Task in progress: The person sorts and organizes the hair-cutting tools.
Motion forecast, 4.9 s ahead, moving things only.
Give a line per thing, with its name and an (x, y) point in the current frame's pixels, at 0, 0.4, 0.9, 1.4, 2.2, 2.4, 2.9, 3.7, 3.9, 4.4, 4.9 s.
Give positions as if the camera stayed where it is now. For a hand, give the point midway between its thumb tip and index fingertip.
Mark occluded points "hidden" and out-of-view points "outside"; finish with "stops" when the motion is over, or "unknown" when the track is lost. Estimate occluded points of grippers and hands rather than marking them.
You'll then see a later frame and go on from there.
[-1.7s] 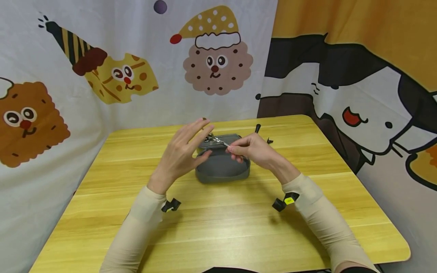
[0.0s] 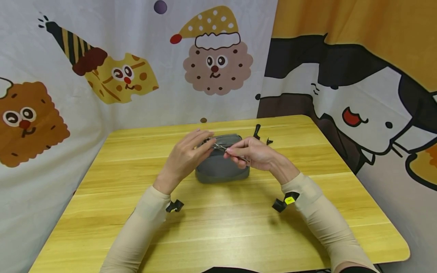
silver hair-cutting scissors: (223, 149) (223, 149) (223, 149) (221, 147) (208, 139) (203, 136) (196, 135) (191, 137) (190, 139) stops
left hand: (215, 145) (215, 145) (214, 145) (212, 144) (197, 136) (193, 135) (187, 133) (184, 137) (185, 139) (183, 143) (182, 143)
right hand: (228, 153) (227, 155) (226, 152) (228, 144) (233, 136) (234, 135) (237, 135) (240, 142) (239, 147) (242, 152) (242, 152)

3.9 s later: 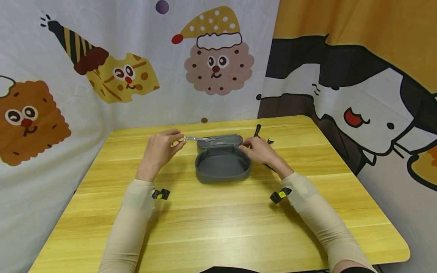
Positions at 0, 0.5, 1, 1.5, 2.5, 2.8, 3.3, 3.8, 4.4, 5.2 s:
silver hair-cutting scissors: (191, 139) (192, 141) (190, 141) (189, 142) (191, 144) (192, 145) (196, 144) (202, 143) (207, 143) (213, 143)
left hand: (186, 139) (184, 143) (183, 143) (182, 144) (183, 146) (185, 147) (190, 146) (198, 144) (203, 144) (209, 144)

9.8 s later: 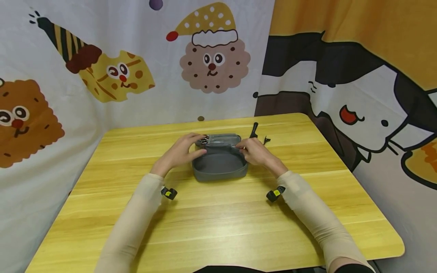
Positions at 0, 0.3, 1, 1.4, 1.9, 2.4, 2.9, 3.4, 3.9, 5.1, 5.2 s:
left hand: (207, 143) (206, 145) (200, 142) (202, 153) (203, 159) stops
right hand: (238, 148) (239, 148) (239, 148) (238, 148) (239, 148) (239, 148) (238, 149) (237, 143) (242, 133) (266, 122) (268, 123)

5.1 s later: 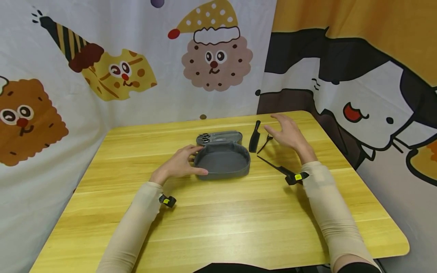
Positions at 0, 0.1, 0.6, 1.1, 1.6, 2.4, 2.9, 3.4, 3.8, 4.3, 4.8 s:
black hair sectioning clip: (264, 144) (264, 144) (264, 144) (263, 147) (266, 147) (268, 143) (264, 137) (259, 133) (258, 129) (256, 127) (251, 127)
right hand: (269, 120) (270, 121) (269, 135) (268, 145) (270, 145) (273, 142) (268, 136) (265, 133) (265, 131) (262, 129) (256, 129)

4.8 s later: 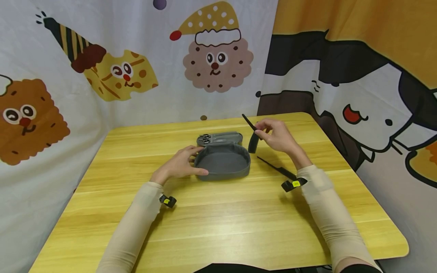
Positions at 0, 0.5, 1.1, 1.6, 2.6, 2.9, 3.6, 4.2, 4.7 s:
black hair sectioning clip: (253, 127) (249, 125) (246, 123) (248, 122) (239, 128) stops
right hand: (256, 129) (252, 129) (249, 128) (249, 126) (240, 131) (237, 134) stops

